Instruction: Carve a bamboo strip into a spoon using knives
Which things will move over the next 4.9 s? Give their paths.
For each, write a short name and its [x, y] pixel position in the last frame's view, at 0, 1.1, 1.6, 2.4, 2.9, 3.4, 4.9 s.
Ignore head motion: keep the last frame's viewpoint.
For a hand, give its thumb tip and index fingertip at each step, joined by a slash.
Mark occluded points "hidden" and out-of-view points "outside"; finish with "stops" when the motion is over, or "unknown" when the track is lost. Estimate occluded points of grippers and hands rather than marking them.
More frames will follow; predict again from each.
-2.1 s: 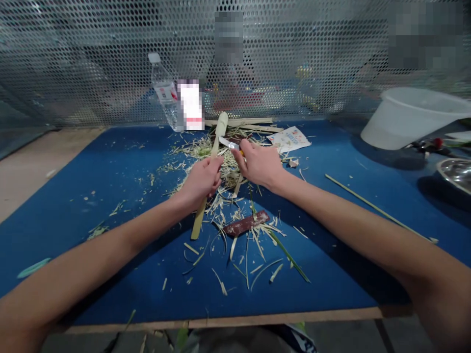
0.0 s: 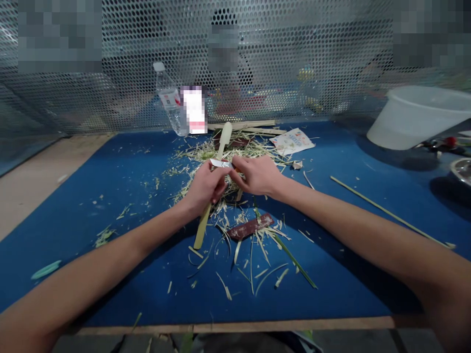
yellow utility knife: [233, 168] [241, 152] [235, 165] [241, 150] [235, 164] [239, 152] [236, 163]
left hand: [231, 168]/[226, 168] [239, 177]/[240, 170] [230, 167]/[235, 165] [234, 169]/[238, 171] [227, 167]/[227, 176] [230, 168]/[231, 175] [228, 169]/[226, 176]
right hand: [229, 171]/[235, 168] [235, 155]/[242, 154] [230, 168]/[234, 165] [236, 154]/[243, 153] [232, 166]/[237, 164] [234, 158]/[242, 158] [231, 166]/[239, 164]

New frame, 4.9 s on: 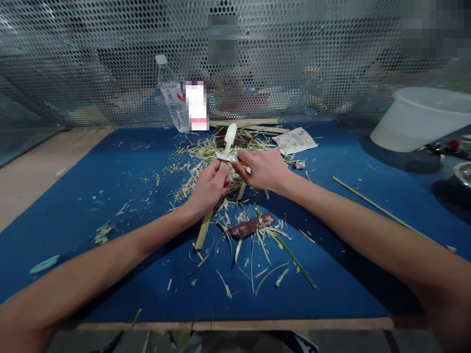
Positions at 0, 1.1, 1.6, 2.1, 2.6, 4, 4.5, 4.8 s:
yellow utility knife: [238, 161] [237, 165] [237, 165] [236, 164] [237, 163] [233, 156] [233, 159] [245, 142]
left hand: [231, 166]/[228, 174] [231, 165]/[227, 170] [225, 168]/[227, 171] [232, 165]/[234, 165] [233, 161]/[238, 162] [224, 156]/[227, 164] [230, 159]/[222, 175] [233, 159]/[223, 171]
right hand: [234, 163]/[241, 162] [232, 168]/[239, 165] [231, 169]/[238, 166] [232, 170]/[236, 164] [231, 167]/[235, 161] [230, 162]/[235, 159] [231, 164]/[236, 161] [239, 149]/[245, 149]

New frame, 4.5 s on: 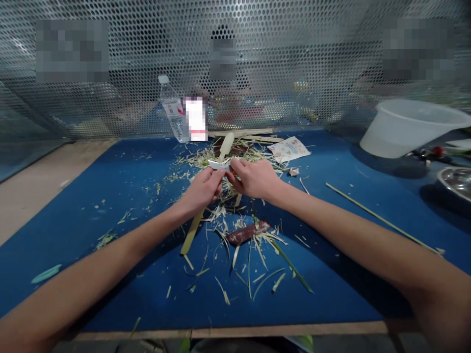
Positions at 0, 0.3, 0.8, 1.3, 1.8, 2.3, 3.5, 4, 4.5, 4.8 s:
yellow utility knife: [230, 169] [241, 153] [233, 170] [237, 158] [232, 168] [232, 162] [233, 170] [244, 146] [236, 159] [242, 159]
left hand: [227, 169]/[219, 183] [229, 168]/[220, 180] [231, 168]/[220, 181] [230, 170]/[222, 183] [230, 169]/[221, 183] [230, 172]/[223, 186] [226, 171]/[220, 186] [231, 174]/[225, 191] [225, 177]/[226, 184] [226, 180]/[226, 185]
right hand: [228, 173]/[233, 171] [235, 159]/[242, 159] [230, 171]/[236, 170] [232, 163]/[239, 163] [229, 171]/[236, 170] [230, 164]/[237, 164] [229, 175]/[235, 172] [237, 152]/[244, 153] [232, 167]/[237, 167] [224, 166]/[231, 164]

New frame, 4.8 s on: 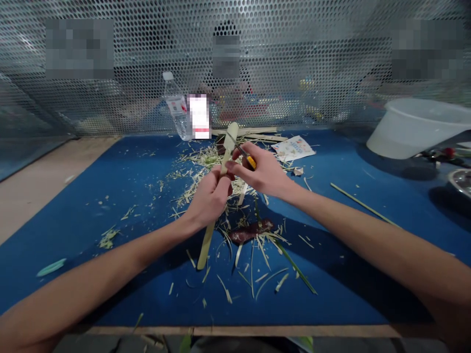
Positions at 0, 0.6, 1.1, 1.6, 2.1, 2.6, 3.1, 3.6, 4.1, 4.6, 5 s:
bamboo spoon blank: [219, 190] [219, 191] [220, 191] [220, 192] [221, 193] [221, 193] [217, 191] [219, 191] [217, 183] [216, 181] [213, 178]
yellow utility knife: [247, 157] [252, 152] [261, 146] [246, 159] [251, 155] [249, 158] [239, 172] [241, 175] [239, 169] [239, 163] [241, 161]
left hand: [230, 178]/[230, 184] [231, 175]/[232, 183] [231, 179]/[235, 185] [233, 180]/[232, 186] [235, 183]/[236, 188] [234, 184]/[237, 188] [235, 176]/[232, 179] [237, 177]/[238, 177] [234, 169]/[234, 173] [236, 165]/[237, 168] [236, 169]/[235, 169]
right hand: [229, 164]/[236, 162] [232, 153]/[237, 162] [242, 151]/[246, 158] [230, 164]/[236, 167] [234, 162]/[241, 165] [235, 161]/[241, 164] [234, 176]/[241, 175] [235, 183]/[243, 180] [234, 172]/[240, 169] [232, 168]/[242, 167] [234, 165]/[241, 165]

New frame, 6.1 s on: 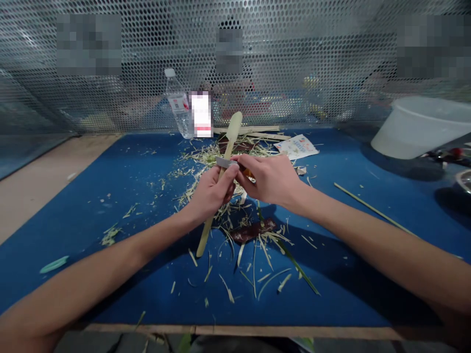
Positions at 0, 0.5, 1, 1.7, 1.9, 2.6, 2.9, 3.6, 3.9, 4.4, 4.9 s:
bamboo spoon blank: [220, 180] [221, 182] [222, 186] [222, 191] stops
yellow utility knife: [241, 167] [240, 172] [239, 174] [239, 177] [240, 177] [239, 177] [240, 177] [240, 178] [240, 177] stops
right hand: [238, 172]/[233, 161] [238, 176]/[232, 163] [238, 181]/[234, 170] [237, 180]/[237, 177] [236, 180]/[237, 177] [237, 180]/[237, 176] [238, 182]/[237, 175] [237, 182]/[238, 178] [238, 182]/[237, 175] stops

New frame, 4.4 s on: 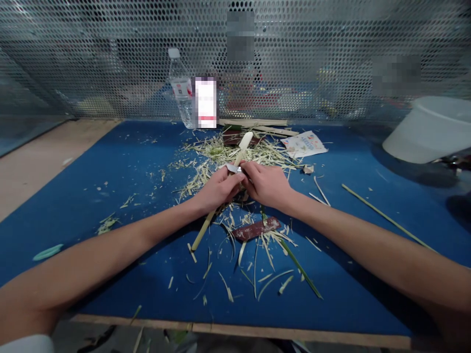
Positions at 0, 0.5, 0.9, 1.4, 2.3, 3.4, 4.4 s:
left hand: [247, 175]/[243, 177] [248, 174]/[248, 172] [241, 172]/[241, 174] [239, 177]/[239, 174] [243, 172]/[238, 180] [238, 170]/[236, 177] [239, 169]/[245, 164]

